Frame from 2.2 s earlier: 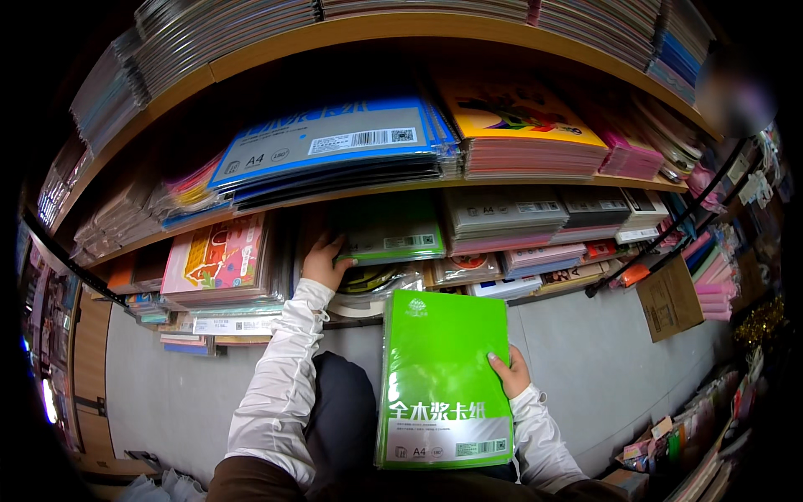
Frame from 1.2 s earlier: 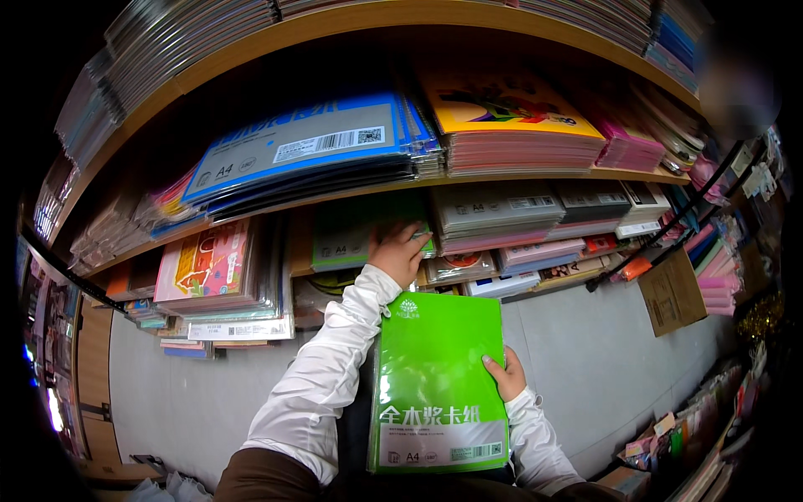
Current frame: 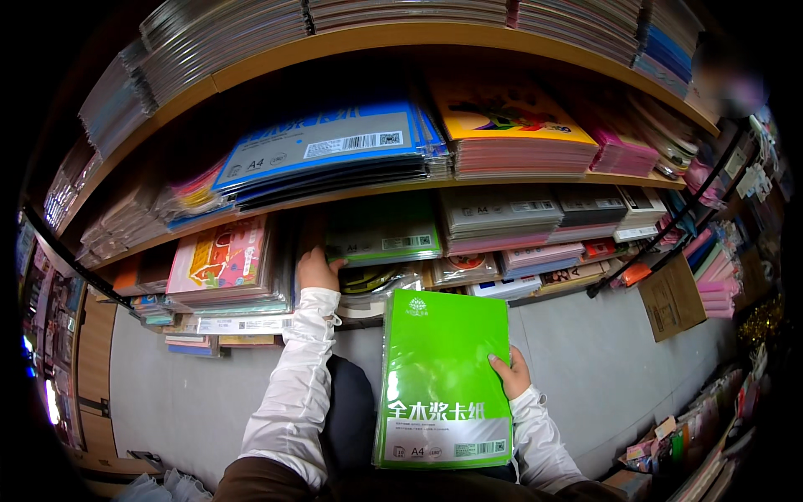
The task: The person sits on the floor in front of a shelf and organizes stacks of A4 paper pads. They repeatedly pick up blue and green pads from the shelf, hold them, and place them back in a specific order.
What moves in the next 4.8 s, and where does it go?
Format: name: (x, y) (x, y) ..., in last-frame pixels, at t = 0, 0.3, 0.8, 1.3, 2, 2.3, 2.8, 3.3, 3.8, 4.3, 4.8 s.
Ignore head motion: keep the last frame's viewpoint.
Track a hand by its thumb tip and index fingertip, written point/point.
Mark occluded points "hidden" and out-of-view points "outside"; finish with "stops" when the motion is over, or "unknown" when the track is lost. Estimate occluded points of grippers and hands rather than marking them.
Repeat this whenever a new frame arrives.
stack of green A4 paper packs: (445, 378) (447, 380) (474, 381) (463, 386) (455, 385) (455, 381) stops
green A4 paper pack: (445, 378) (447, 379) (474, 378) (464, 380) (373, 317) (383, 260) (387, 242) (389, 231) stops
left hand: (339, 260)/(323, 252) (340, 260)/(325, 253) (406, 397)/(399, 370) (411, 433)/(399, 402) (322, 370)/(313, 344) (336, 294)/(321, 270) (372, 287)/(353, 252) (374, 269)/(354, 230) (367, 271)/(357, 230) (366, 264)/(353, 223) (365, 265)/(351, 224)
right hand: (492, 359)/(495, 345) (494, 362)/(499, 347) (520, 367)/(524, 357) (513, 364)/(521, 354) (496, 357)/(503, 347) (505, 359)/(512, 350) stops

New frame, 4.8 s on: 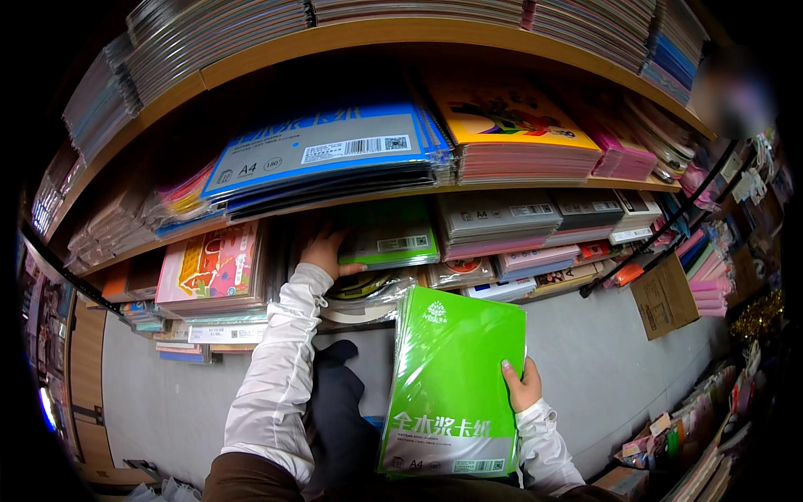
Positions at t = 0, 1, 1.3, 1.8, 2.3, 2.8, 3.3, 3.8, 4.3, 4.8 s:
stack of green A4 paper packs: (455, 382) (467, 381) (466, 380) (467, 380) (459, 382) (418, 394) (434, 387) (423, 387) stops
green A4 paper pack: (455, 382) (467, 381) (466, 380) (467, 380) (459, 382) (418, 390) (448, 383) (431, 382) (443, 382) (443, 384)
left hand: (361, 270)/(346, 227) (424, 261)/(432, 244) (435, 260)/(439, 248) (436, 259)/(440, 251) (383, 308)/(388, 299) (369, 365)/(375, 359) (390, 364)/(388, 353) (370, 355)/(376, 352) (378, 355)/(383, 353) (381, 362)/(380, 355)
right hand: (506, 366)/(511, 360) (518, 369)/(522, 366) (516, 366)/(520, 362) (516, 368)/(520, 361) (508, 365)/(513, 357) (455, 371)/(475, 353) (492, 378)/(498, 355) (476, 375)/(501, 376) (493, 374)/(506, 385) (507, 437)/(520, 435)

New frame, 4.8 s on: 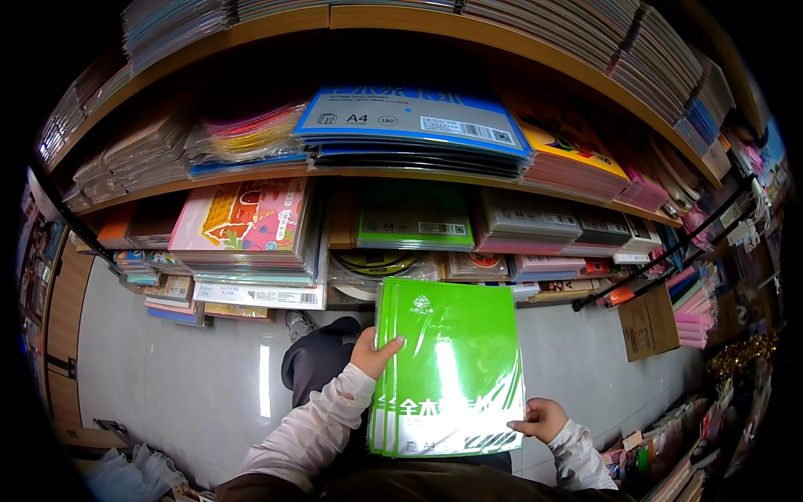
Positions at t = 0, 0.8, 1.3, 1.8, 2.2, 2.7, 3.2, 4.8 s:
stack of green A4 paper packs: (440, 369) (438, 404) (440, 366) (442, 371) (441, 368) (435, 367) stops
green A4 paper pack: (457, 368) (456, 321) (412, 229) (411, 234) (417, 220) stops
left hand: (400, 341)/(396, 335) (379, 332)/(388, 333) (383, 330)/(392, 330) stops
right hand: (513, 423)/(524, 422) (543, 379)/(538, 338) (470, 255)/(472, 236) (427, 281)/(416, 248) (433, 257)/(420, 227) (417, 252)/(416, 219) (411, 244)/(414, 212) (366, 245)/(357, 222)

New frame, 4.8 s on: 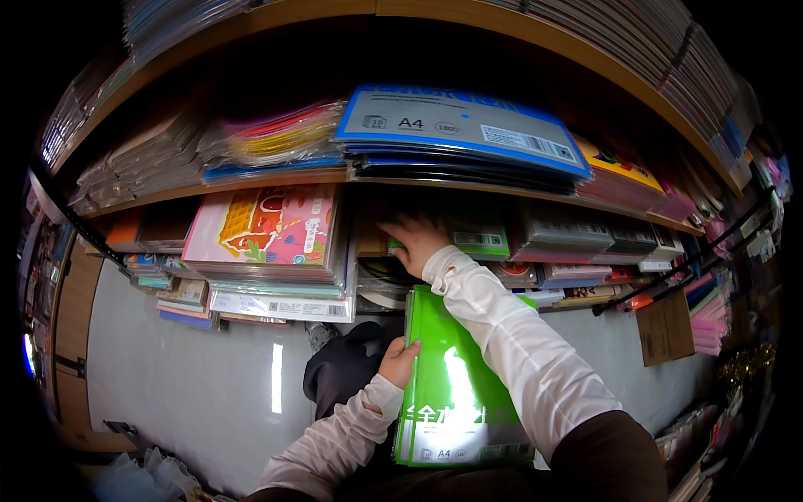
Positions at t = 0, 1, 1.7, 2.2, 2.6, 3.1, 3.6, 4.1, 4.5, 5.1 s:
right hand: (397, 253)/(387, 229) (491, 258)/(488, 239) (500, 253)/(498, 238) (427, 258)/(426, 235) (410, 248)/(395, 232) (412, 251)/(389, 238) (491, 258)/(498, 249) (507, 254)/(508, 242) (506, 254)/(507, 241) (543, 375)/(554, 358)

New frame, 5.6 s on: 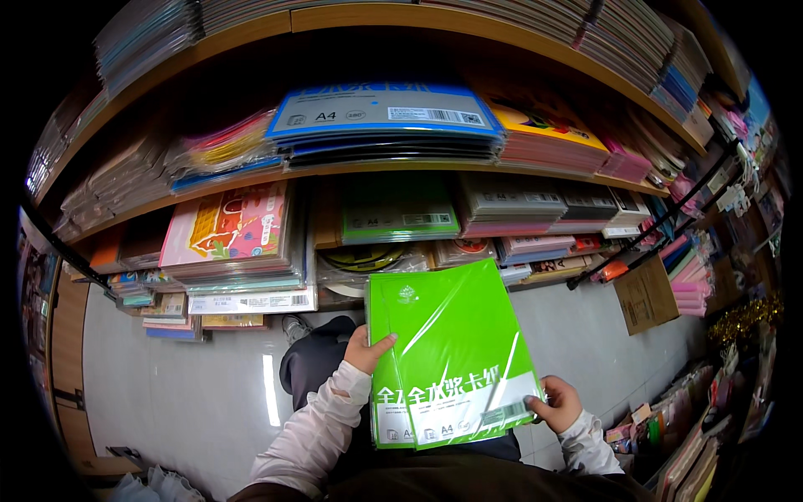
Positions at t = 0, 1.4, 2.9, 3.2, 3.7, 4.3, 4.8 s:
green A4 paper pack: (462, 355) (403, 220) (393, 208) (397, 210) (396, 203) stops
left hand: (392, 338)/(388, 329) (376, 323)/(386, 324) (379, 325)/(390, 326) (380, 325)/(390, 325) (382, 329)/(391, 327) (391, 333)/(394, 327) (389, 332)/(393, 328)
right hand: (529, 402)/(530, 396) (454, 251)/(464, 239) (411, 238)/(402, 211) (408, 238)/(403, 210) (490, 315)/(501, 293) (497, 380)/(518, 375) (502, 423)/(506, 369)

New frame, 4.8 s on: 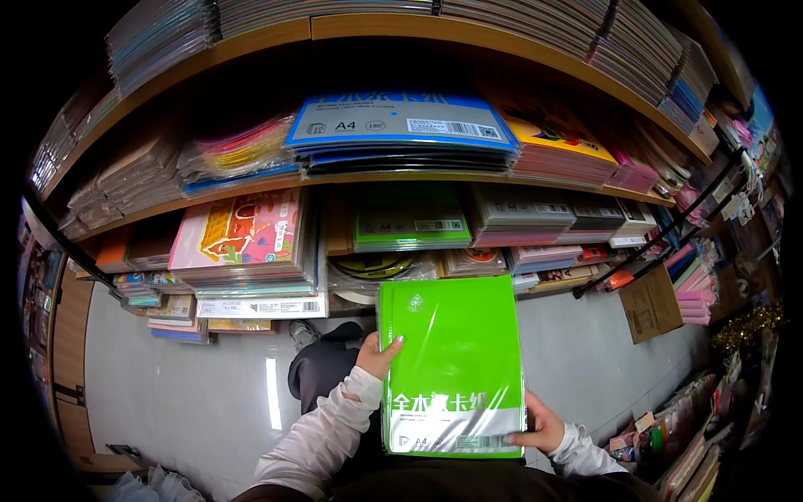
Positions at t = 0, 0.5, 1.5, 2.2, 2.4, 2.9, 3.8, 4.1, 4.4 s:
stack of green A4 paper packs: (448, 369) (449, 398) (445, 371) stops
green A4 paper pack: (455, 365) (459, 320) (418, 246) (411, 219) stops
left hand: (399, 339)/(403, 335) (374, 327)/(395, 326) (385, 333)/(398, 331) unknown
right hand: (509, 430)/(515, 377) (538, 382)/(535, 338) (442, 299)/(433, 265) (412, 248)/(409, 218) (406, 246)/(407, 216) (404, 246)/(406, 216) (377, 252)/(373, 222) (364, 246)/(354, 230) (364, 247)/(355, 229)

